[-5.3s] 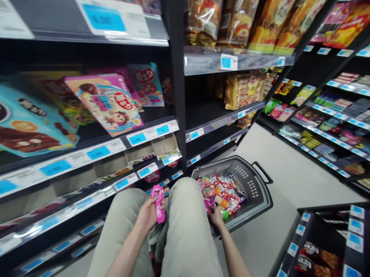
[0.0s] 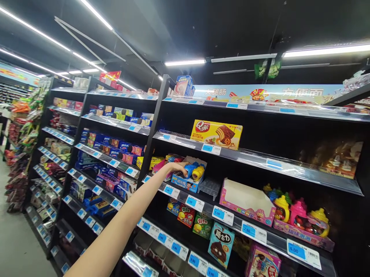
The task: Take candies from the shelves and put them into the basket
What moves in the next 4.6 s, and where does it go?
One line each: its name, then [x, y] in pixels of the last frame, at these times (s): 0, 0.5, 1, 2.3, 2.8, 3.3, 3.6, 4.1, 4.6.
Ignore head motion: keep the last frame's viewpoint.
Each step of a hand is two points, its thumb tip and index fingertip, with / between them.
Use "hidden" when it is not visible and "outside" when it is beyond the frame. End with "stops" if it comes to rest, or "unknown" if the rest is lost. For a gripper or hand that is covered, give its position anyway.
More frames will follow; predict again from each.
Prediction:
bunch of blue watch-shaped candies: hidden [189, 169] hidden [188, 167] [188, 167] [188, 166] [192, 167] [189, 165] [162, 170]

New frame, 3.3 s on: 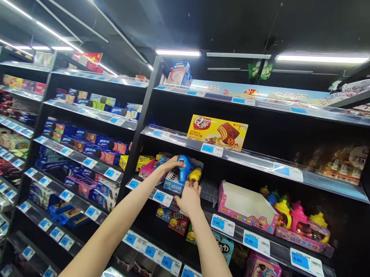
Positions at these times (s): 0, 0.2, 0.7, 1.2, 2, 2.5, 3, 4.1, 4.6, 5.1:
bunch of blue watch-shaped candies: [183, 168] [188, 170] [184, 167] [153, 175] outside outside outside outside outside outside
left hand: [185, 166]/[187, 160] [189, 177]/[193, 160] [188, 172]/[188, 160] [151, 177]/[148, 181] outside outside outside outside outside outside
right hand: [175, 196]/[185, 185] [176, 195]/[185, 184] [176, 195]/[185, 184] [176, 196]/[184, 183] outside outside outside outside outside outside

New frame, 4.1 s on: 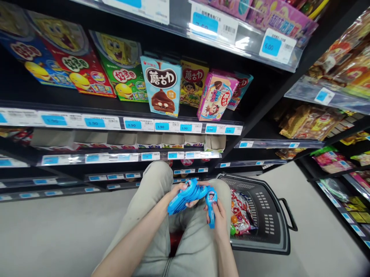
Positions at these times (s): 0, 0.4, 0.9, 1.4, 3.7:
bunch of blue watch-shaped candies: [184, 197] [184, 198] [185, 195] hidden [192, 190]
left hand: [190, 188]/[209, 188] [192, 184]/[210, 192] [190, 177]/[206, 188] unknown
right hand: [212, 201]/[208, 200] [208, 206]/[205, 208] [209, 203]/[205, 208] [212, 203]/[203, 204] [235, 210]/[234, 217]

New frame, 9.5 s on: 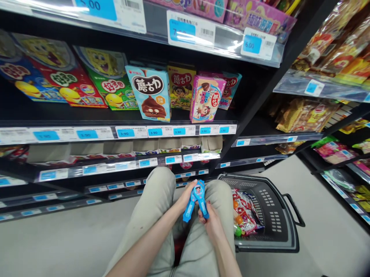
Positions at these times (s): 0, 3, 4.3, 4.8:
bunch of blue watch-shaped candies: [191, 205] [199, 206] [192, 201] [189, 203]
blue watch-shaped candy: [201, 198] [229, 218] hidden hidden
left hand: [198, 179]/[201, 186] [203, 208]/[209, 188] [203, 186]/[202, 185] [202, 187]/[201, 189]
right hand: [205, 202]/[199, 206] [227, 222]/[226, 226] [211, 205]/[206, 204] [213, 208]/[207, 209]

